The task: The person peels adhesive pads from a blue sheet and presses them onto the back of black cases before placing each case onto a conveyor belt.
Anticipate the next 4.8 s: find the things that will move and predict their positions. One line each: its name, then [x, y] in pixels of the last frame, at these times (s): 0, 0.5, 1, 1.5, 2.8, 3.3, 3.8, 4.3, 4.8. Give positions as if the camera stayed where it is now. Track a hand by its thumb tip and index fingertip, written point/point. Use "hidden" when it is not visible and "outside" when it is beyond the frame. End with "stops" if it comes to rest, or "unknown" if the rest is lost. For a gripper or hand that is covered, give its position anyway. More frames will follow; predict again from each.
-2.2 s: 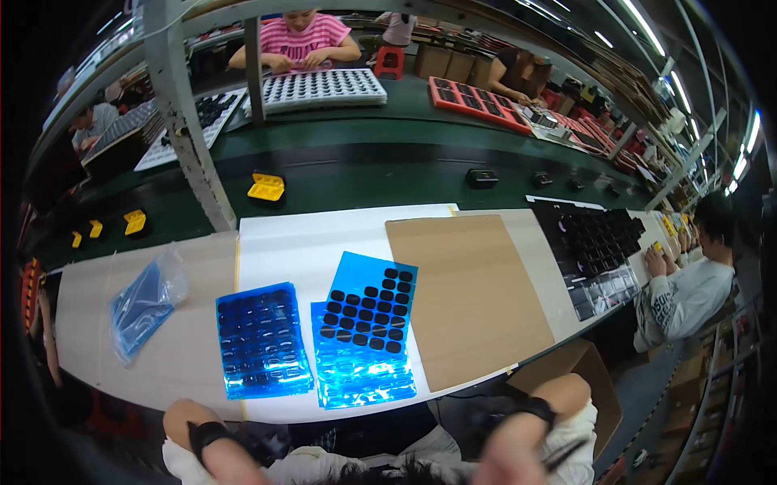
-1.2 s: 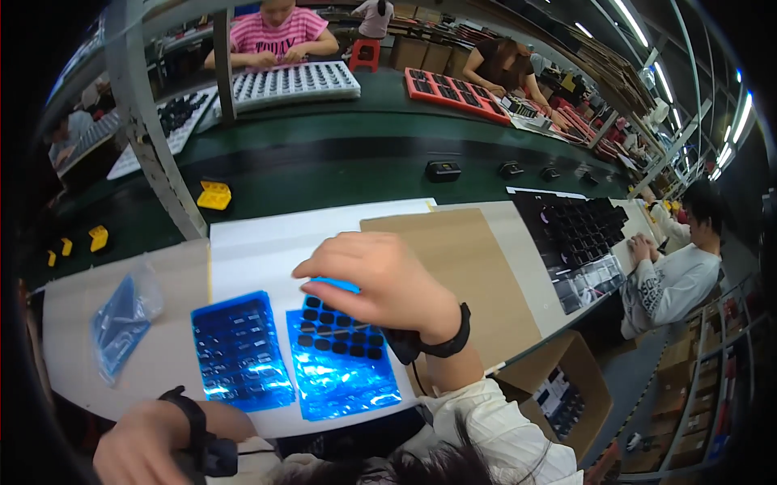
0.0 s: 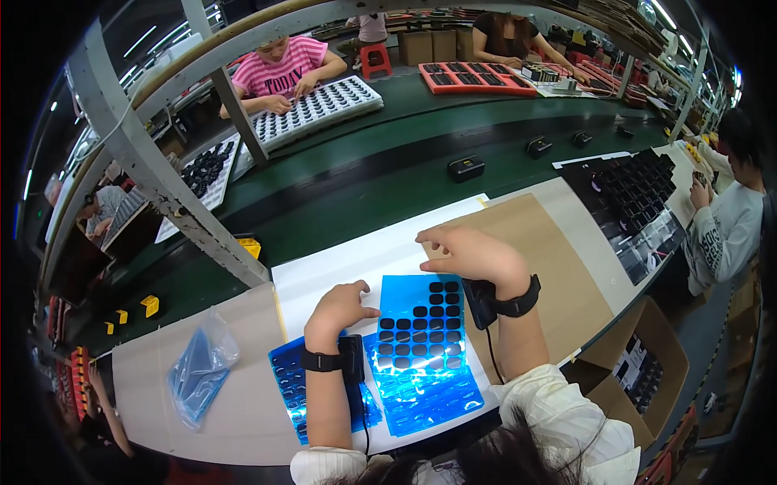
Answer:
blue sheet of black pads: [420, 323] [420, 323] [420, 323] [421, 322] [410, 309] [409, 313] [412, 298] [389, 308] [388, 340]
black adhesive pad: hidden hidden hidden hidden hidden hidden hidden [470, 187] [388, 221]
left hand: [380, 315]/[366, 294] [385, 317]/[371, 303] [394, 308]/[375, 304] [405, 308]/[391, 270] [394, 288]/[384, 286] [397, 290]/[405, 298] [403, 282]/[413, 290] [383, 272]/[389, 280] [380, 294]/[408, 268]
right hand: [426, 266]/[424, 236] [429, 269]/[426, 240] [450, 250]/[447, 223] [447, 246]/[448, 219] [411, 287]/[402, 270] [439, 295]/[433, 276] [448, 281]/[455, 268] [485, 300]/[492, 219] [404, 314]/[388, 213]

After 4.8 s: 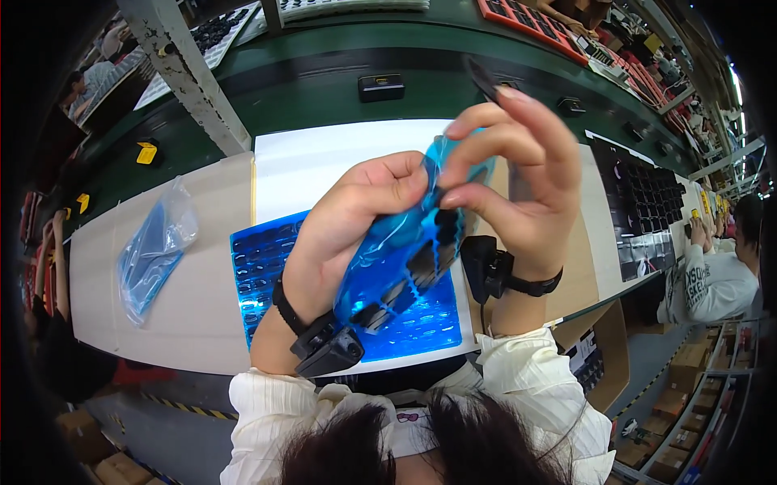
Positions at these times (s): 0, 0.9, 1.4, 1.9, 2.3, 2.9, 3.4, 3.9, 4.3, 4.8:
blue sheet of black pads: [410, 242] [440, 219] [470, 242] [401, 248] stops
black case with yellow interior: [380, 87] [380, 87] [380, 87] [380, 87] [336, 80] [431, 122] [425, 120] [440, 108] [453, 105] [444, 114]
black adhesive pad: hidden hidden [584, 231] [497, 136] [476, 126] [445, 139] [437, 134] [439, 122] [446, 121] hidden
black adhesive pad: hidden [493, 96] [567, 106] [515, 69] [499, 71] [463, 63] hidden hidden hidden hidden
black adhesive pad: [481, 80] [649, 130] [594, 64] [564, 37] [534, 43] hidden hidden hidden hidden hidden
left hand: [415, 177]/[449, 159] [421, 173]/[450, 175] [424, 189]/[447, 190] [326, 101]/[315, 71] [331, 104]/[318, 68] [422, 167]/[426, 85] [426, 164]/[427, 83] [434, 155]/[418, 59] [432, 113]/[419, 63] [417, 140]/[404, 64]
right hand: [441, 212]/[503, 64] [459, 207]/[661, 148] [598, 225]/[711, 134] [517, 123]/[562, 53] [491, 116]/[534, 55] [474, 122]/[517, 61] [463, 131]/[510, 64] [449, 113]/[505, 49] [460, 102]/[540, 41] [462, 90]/[510, 55]

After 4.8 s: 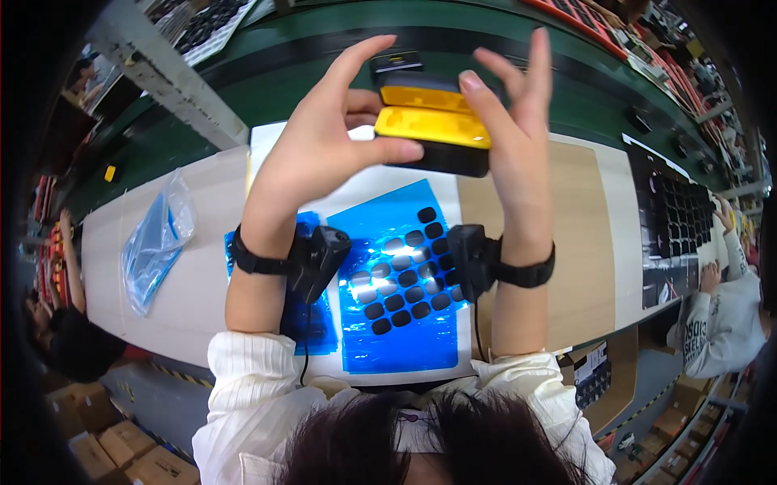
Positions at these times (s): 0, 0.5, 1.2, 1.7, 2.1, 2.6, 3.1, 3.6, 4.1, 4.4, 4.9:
black case with yellow interior: [433, 124] [296, 70] [173, 134] stops
black case with yellow interior: [397, 62] [397, 62] [369, 65] [435, 124] [425, 140] [422, 126] [430, 132] [337, 121] [308, 72] [287, 79] [287, 79]
black case with yellow interior: [478, 72] [478, 72] [478, 72] [478, 72] [478, 72] [478, 72] [478, 72] [478, 72] [478, 72] [478, 72] [442, 95]
black adhesive pad: hidden hidden hidden [501, 134] [439, 147] [434, 136] [437, 140] hidden hidden hidden hidden
black adhesive pad: hidden hidden hidden hidden hidden hidden hidden hidden [553, 90] [525, 92] [527, 93]
left hand: [409, 148]/[395, 49] [283, 83]/[267, 47] [351, 84]/[344, 51] [422, 167]/[429, 84] [437, 180]/[455, 91] [439, 179]/[431, 88] [416, 176]/[422, 74] [411, 116]/[398, 38] [308, 82]/[291, 46] [383, 82]/[370, 46] [437, 137]/[426, 65]
right hand: [468, 83]/[536, 39] [528, 96]/[572, 51] [516, 87]/[575, 33] [559, 174]/[593, 32] [446, 135]/[498, 37] [443, 145]/[526, 51] [452, 87]/[528, 32] [532, 72]/[558, 56] [555, 81]/[564, 66] [538, 87]/[542, 79] [551, 84]/[541, 82]

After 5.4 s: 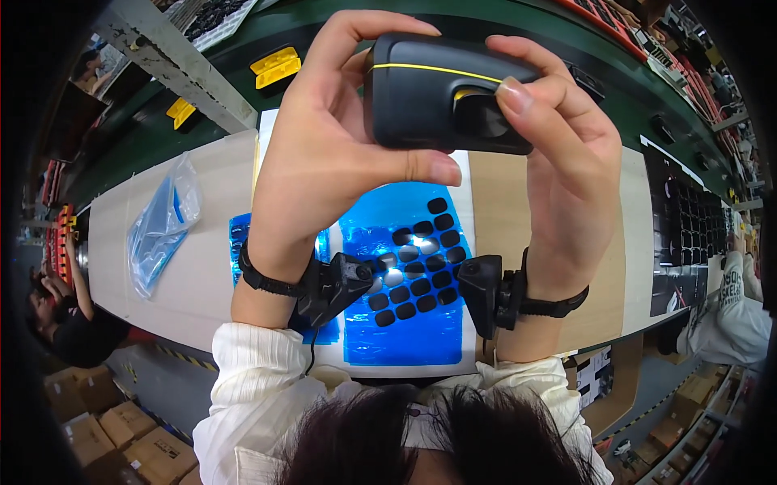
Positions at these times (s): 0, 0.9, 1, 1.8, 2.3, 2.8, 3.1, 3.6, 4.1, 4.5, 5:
blue sheet of black pads: [409, 249] [409, 249] [409, 249] [409, 249] [409, 249] [409, 249] [409, 249] [406, 256] [406, 255] [359, 242] [266, 230]
black case with yellow interior: [452, 95] [448, 90] [458, 91] [455, 112] [329, 42] [316, 49] [291, 54] stops
left hand: [481, 188]/[419, 27] [462, 188]/[413, 16] [462, 178]/[421, 21] [434, 128]/[405, 38] [321, 58]/[312, 23] [321, 57]/[310, 29] [299, 71]/[299, 49] [268, 90]/[275, 71] [284, 128]/[266, 56] [287, 219]/[279, 162] [232, 190]/[279, 145]
right hand: [514, 91]/[502, 110] [512, 83]/[525, 24] [515, 79]/[528, 25] [487, 65]/[505, 43] [440, 154]/[439, 127] [422, 196]/[411, 166] [408, 194]/[398, 152] [438, 250]/[414, 182] [443, 235]/[409, 191] [462, 225]/[416, 166] [436, 163]/outside

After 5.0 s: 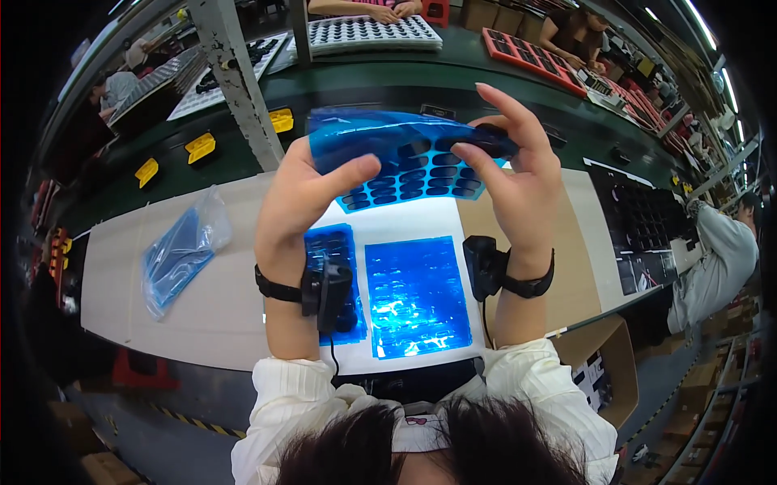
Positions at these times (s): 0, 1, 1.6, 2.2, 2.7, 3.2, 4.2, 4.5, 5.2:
blue sheet of black pads: [410, 155] [419, 159] [406, 162] [392, 151] [382, 148] [383, 148] [392, 153] [387, 162] [380, 128]
black adhesive pad: hidden [487, 144] [459, 146] [462, 138] [464, 133] [445, 140] [392, 115] [419, 125] [507, 84]
black adhesive pad: hidden hidden hidden hidden hidden hidden [387, 171] [392, 174] [421, 86]
left hand: [376, 148]/[381, 143] [396, 144]/[386, 149] [386, 134]/[379, 145] [360, 120]/[352, 134] [349, 118]/[342, 135] [365, 123]/[359, 130] [379, 124]/[383, 118] [393, 140]/[397, 129] [381, 123]/[384, 111]
right hand: [461, 151]/[483, 88] [482, 153]/[502, 90] [454, 154]/[455, 119] [461, 139]/[489, 79] [468, 137]/[468, 119] [449, 147]/[454, 122] [393, 172]/[382, 127] [397, 175]/[391, 130] [406, 184]/[507, 89]

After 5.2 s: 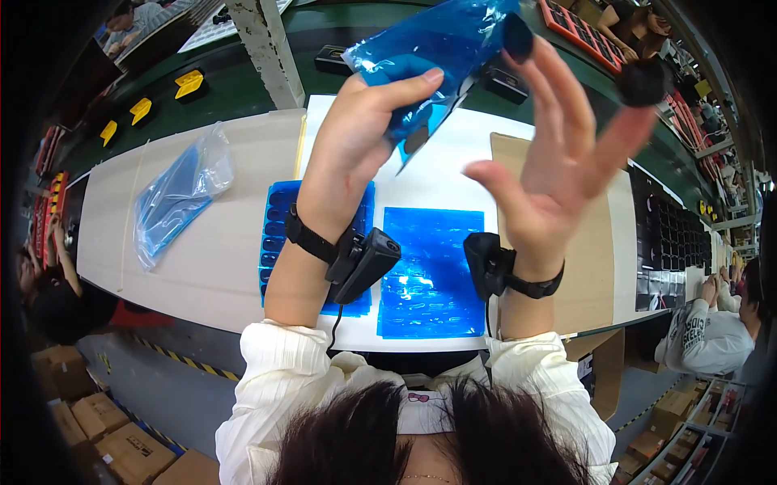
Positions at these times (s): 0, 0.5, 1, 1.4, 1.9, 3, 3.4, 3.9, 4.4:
blue sheet of black pads: [431, 79] [432, 117] [455, 137] [443, 222] [427, 225] stops
black case with yellow interior: [334, 58] [334, 58] [334, 58] [334, 58] [334, 58] [316, 120] [429, 151] stops
black adhesive pad: [643, 82] [562, 64] [686, 158] hidden hidden hidden hidden hidden hidden
black adhesive pad: [517, 36] hidden hidden hidden [651, 126] [507, 52] [479, 66] [452, 74] [428, 82]
black adhesive pad: hidden [435, 147] [475, 155] [660, 237] [629, 183] [487, 151] [456, 173] [439, 160] [440, 158]
left hand: [431, 72]/[436, 57] [451, 140]/[460, 122] [475, 135]/[489, 118] [414, 199]/[403, 177] [237, 83]/[242, 60] [299, 157]/[294, 92] [422, 200]/[419, 104] [423, 198]/[418, 104] [441, 195]/[416, 84]
right hand: [460, 163]/[647, 90] [428, 157]/[570, 55] [482, 208]/[701, 152] [677, 237]/[737, 191] [650, 183]/[694, 144] [506, 133]/[555, 44] [481, 159]/[523, 66] [454, 162]/[502, 70] [444, 119]/[475, 61]

